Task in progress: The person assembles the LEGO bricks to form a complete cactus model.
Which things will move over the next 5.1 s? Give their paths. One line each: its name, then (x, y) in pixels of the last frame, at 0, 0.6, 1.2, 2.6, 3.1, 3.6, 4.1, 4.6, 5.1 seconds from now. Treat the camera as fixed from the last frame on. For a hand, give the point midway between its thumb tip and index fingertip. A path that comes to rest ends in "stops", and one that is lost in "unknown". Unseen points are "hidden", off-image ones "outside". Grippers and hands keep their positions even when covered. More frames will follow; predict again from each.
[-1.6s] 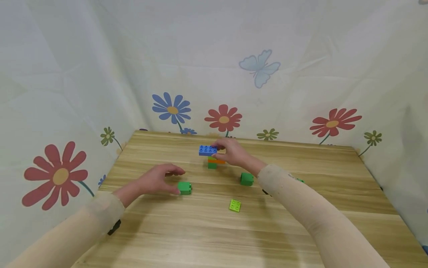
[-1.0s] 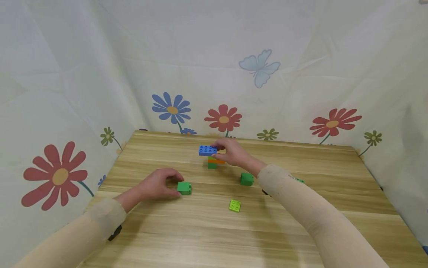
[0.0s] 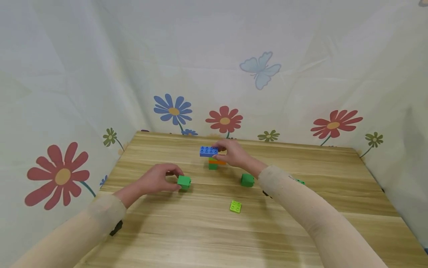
green square brick: (184, 182) (185, 181) (187, 179) (190, 181) (194, 176) (197, 178) (195, 180) (195, 179) (192, 166)
left hand: (179, 181) (180, 180) (182, 178) (189, 181) (192, 175) (193, 177) (192, 177) (193, 178) (189, 165)

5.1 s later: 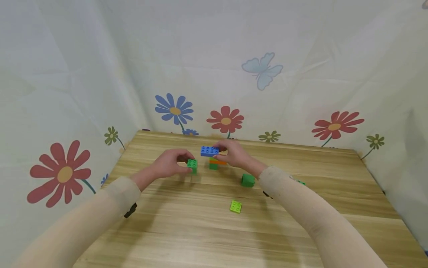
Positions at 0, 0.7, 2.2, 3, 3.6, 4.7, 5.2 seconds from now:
green square brick: (193, 166) (198, 144) stops
left hand: (190, 165) (195, 144) (198, 145) (194, 143) (195, 159) (210, 159) (210, 158)
right hand: (209, 153) (209, 153) (209, 153) (208, 153) (208, 153) (230, 162) (235, 168)

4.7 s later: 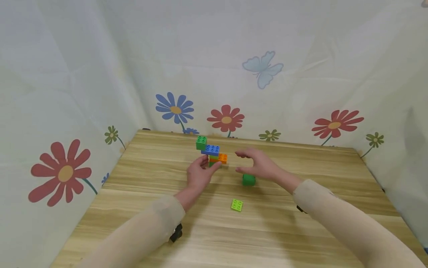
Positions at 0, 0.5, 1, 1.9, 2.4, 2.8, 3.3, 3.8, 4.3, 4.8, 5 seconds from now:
lime green flat brick: (237, 205) (237, 205) (237, 205) (237, 205) (237, 205) (237, 204) (236, 203) (233, 183) (229, 160) (227, 157) (226, 157)
right hand: (231, 160) (236, 166) (237, 172) (231, 196) (230, 201) (230, 203) (230, 202) (227, 183) (224, 162) (221, 158) (220, 158)

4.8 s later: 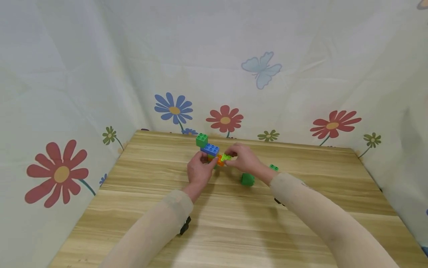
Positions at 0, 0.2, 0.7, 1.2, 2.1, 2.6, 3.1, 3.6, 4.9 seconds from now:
right hand: (220, 158) (220, 159) (220, 159) (220, 159) (219, 160) (221, 158) (236, 162) (243, 172) (244, 176)

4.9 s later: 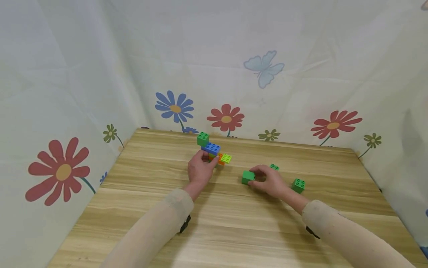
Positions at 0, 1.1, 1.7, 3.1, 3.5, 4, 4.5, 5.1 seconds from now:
green square brick: (248, 177) (251, 177) (248, 177) (238, 159) (230, 152) (227, 153) stops
right hand: (245, 176) (244, 175) (239, 174) (232, 159) (223, 152) (221, 154) stops

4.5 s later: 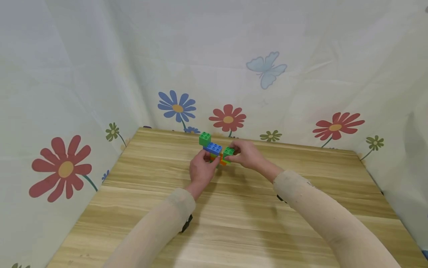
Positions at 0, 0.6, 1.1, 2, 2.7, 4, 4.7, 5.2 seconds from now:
green square brick: (276, 170) (276, 170) (276, 170) (276, 170) (276, 170) (274, 171) (272, 170) (258, 155)
right hand: (222, 155) (223, 156) (222, 156) (221, 155) (246, 151) (268, 168) (265, 167) (252, 153)

